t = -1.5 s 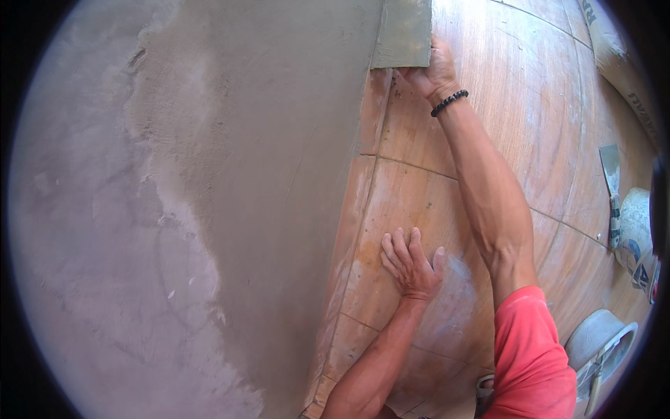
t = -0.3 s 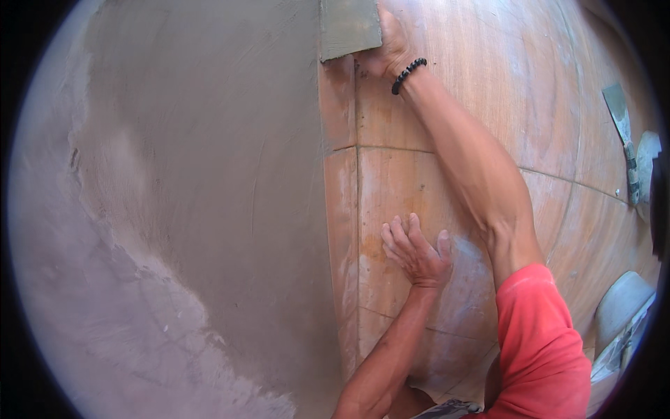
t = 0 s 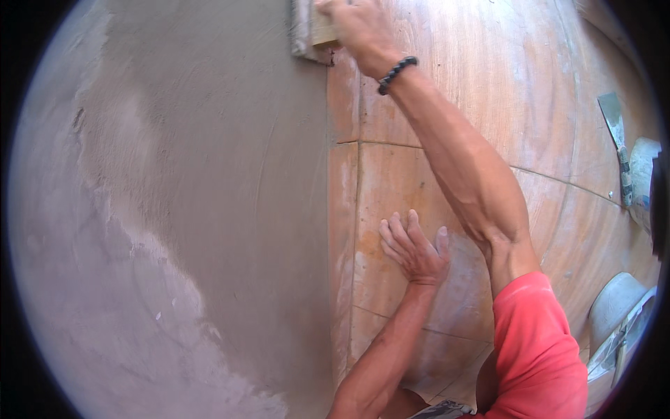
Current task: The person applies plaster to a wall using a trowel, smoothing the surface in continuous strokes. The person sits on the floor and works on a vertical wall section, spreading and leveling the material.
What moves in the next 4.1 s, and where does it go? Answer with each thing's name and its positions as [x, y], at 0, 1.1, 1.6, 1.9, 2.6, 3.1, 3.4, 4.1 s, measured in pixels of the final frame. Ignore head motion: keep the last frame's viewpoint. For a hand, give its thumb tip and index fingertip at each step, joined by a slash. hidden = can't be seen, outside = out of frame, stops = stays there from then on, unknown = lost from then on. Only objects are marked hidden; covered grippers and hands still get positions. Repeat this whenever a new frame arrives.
rectangular plastering trowel with wooden handle: [312, 23] [212, 226] [335, 60] [266, 358] [288, 213] [417, 213] [483, 125] [426, 28]
left hand: [444, 229]/[409, 212] [445, 236]/[413, 216] [442, 227]/[409, 210] [443, 224]/[411, 207] [446, 224]/[411, 207] [444, 221]/[418, 202] [432, 217]/[398, 204] [467, 149]/[427, 128]
right hand: outside/[333, 1] [263, 234]/[237, 173] [338, 53]/[335, 37] [308, 337]/[264, 324] [302, 234]/[309, 181] [444, 201]/[404, 206] [504, 118]/[482, 114] [438, 29]/[413, 23]

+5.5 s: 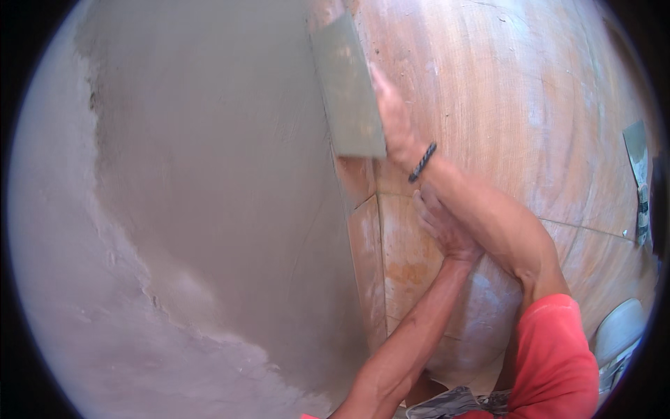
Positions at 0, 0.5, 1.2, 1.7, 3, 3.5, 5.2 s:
rectangular plastering trowel with wooden handle: [349, 89] [346, 47] [354, 161] [334, 96] [350, 140] [338, 177] [314, 140]
right hand: [359, 75]/[348, 67] [364, 24]/[343, 26] [369, 148]/[358, 128] [332, 73]/[333, 64] [352, 134]/[361, 125] [341, 205]/[341, 140] [338, 164]/[325, 124]

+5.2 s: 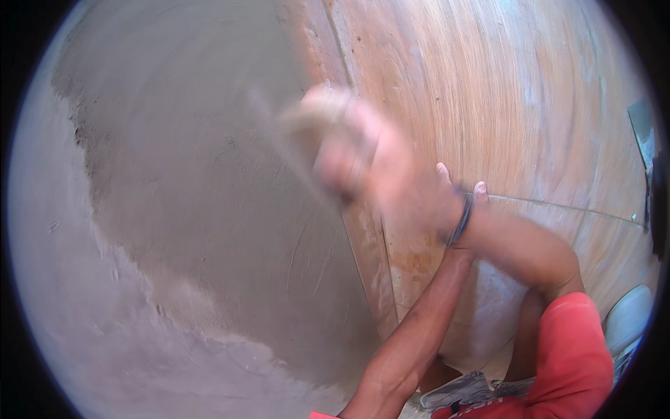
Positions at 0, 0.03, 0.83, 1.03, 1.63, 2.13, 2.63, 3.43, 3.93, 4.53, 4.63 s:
rectangular plastering trowel with wooden handle: [298, 136] [333, 117] [336, 106] [356, 179] [266, 150] [318, 104] [298, 218] [348, 118] outside [318, 5] [318, 13]
right hand: [324, 160]/[310, 118] [345, 111]/[327, 92] [351, 91]/[337, 100] [372, 148]/[359, 140] [270, 177]/[289, 140] [326, 98]/[340, 85] [319, 255]/[323, 216] [354, 124]/[340, 91] outside outside outside/[313, 3]

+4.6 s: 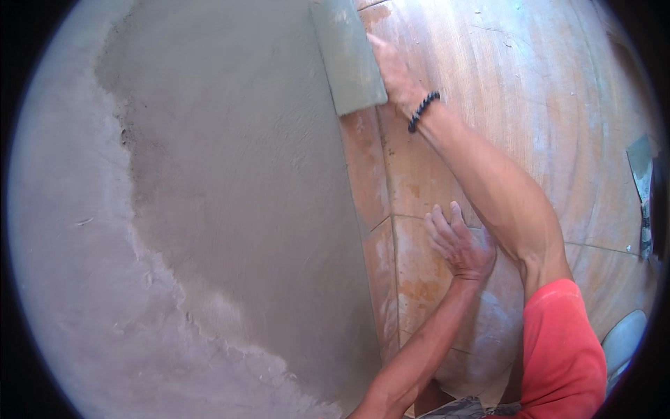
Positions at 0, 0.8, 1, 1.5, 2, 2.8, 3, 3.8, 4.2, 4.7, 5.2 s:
rectangular plastering trowel with wooden handle: [349, 57] [351, 44] [347, 52] [212, 168] [290, 101] [280, 229] [379, 56] [349, 65] [388, 139] [279, 268] [313, 239]
right hand: [359, 32]/[344, 45] [354, 17]/[337, 20] [355, 24]/[343, 29] [240, 132]/[261, 98] [287, 103]/[302, 85] [322, 227]/[320, 168] [394, 38]/[373, 42] [362, 41]/[346, 50] [400, 121]/[387, 122] [318, 281]/[314, 243] [326, 265]/[334, 230]

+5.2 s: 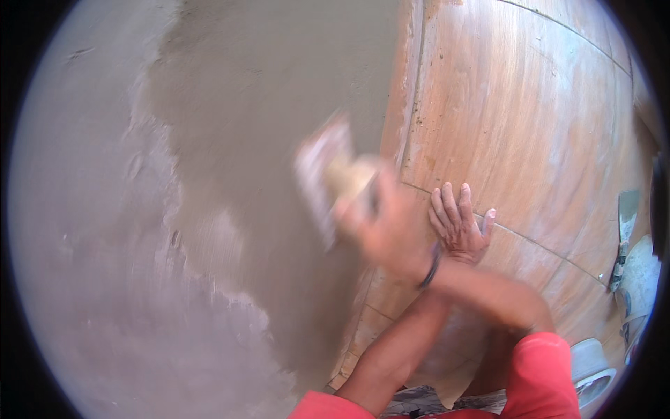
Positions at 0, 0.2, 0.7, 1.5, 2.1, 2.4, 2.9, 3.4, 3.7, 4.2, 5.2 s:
rectangular plastering trowel with wooden handle: [331, 178] [266, 342] [582, 170] [572, 166] [577, 152] [578, 152] [559, 162] [563, 172] [555, 179] [469, 6] outside
left hand: [490, 212]/[463, 185] [489, 209]/[463, 183] [488, 210]/[462, 183] [486, 202]/[456, 176] [488, 200]/[460, 176] [490, 201]/[462, 175] [485, 210]/[457, 186] [489, 200]/[465, 176] [499, 111]/[472, 83] [503, 121]/[475, 91] [498, 132]/[476, 103]
right hand: [340, 210]/[355, 175] [302, 341]/[297, 300] [594, 180]/[580, 166] [592, 171]/[573, 146] [595, 160]/[579, 144] [593, 153]/[579, 140] [578, 155]/[561, 143] [581, 169]/[565, 151] [577, 174]/[560, 158] outside/[469, 1] outside

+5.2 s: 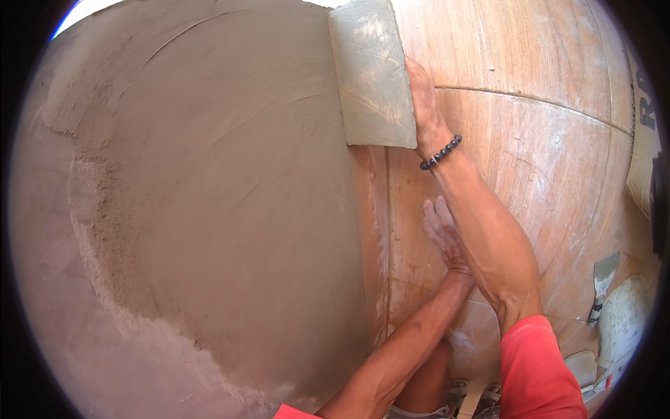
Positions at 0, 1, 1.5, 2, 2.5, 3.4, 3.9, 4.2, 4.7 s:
rectangular plastering trowel with wooden handle: [373, 75] [372, 66] [367, 76] [393, 179] [364, 107] [302, 161] [352, 167] [279, 296] [382, 68]
left hand: [474, 215]/[449, 197] [480, 218]/[447, 198] [478, 216]/[452, 198] [484, 220]/[451, 199] [489, 222]/[457, 201] [486, 221]/[450, 197] [490, 220]/[458, 197] [486, 221]/[455, 198] [474, 216]/[449, 199]
right hand: [392, 49]/[368, 61] [395, 34]/[365, 52] [389, 43]/[357, 64] [415, 154]/[384, 151] [386, 81]/[360, 93] [321, 182]/[334, 146] [359, 173]/[369, 146] [322, 316]/[321, 254] [407, 46]/[374, 55]

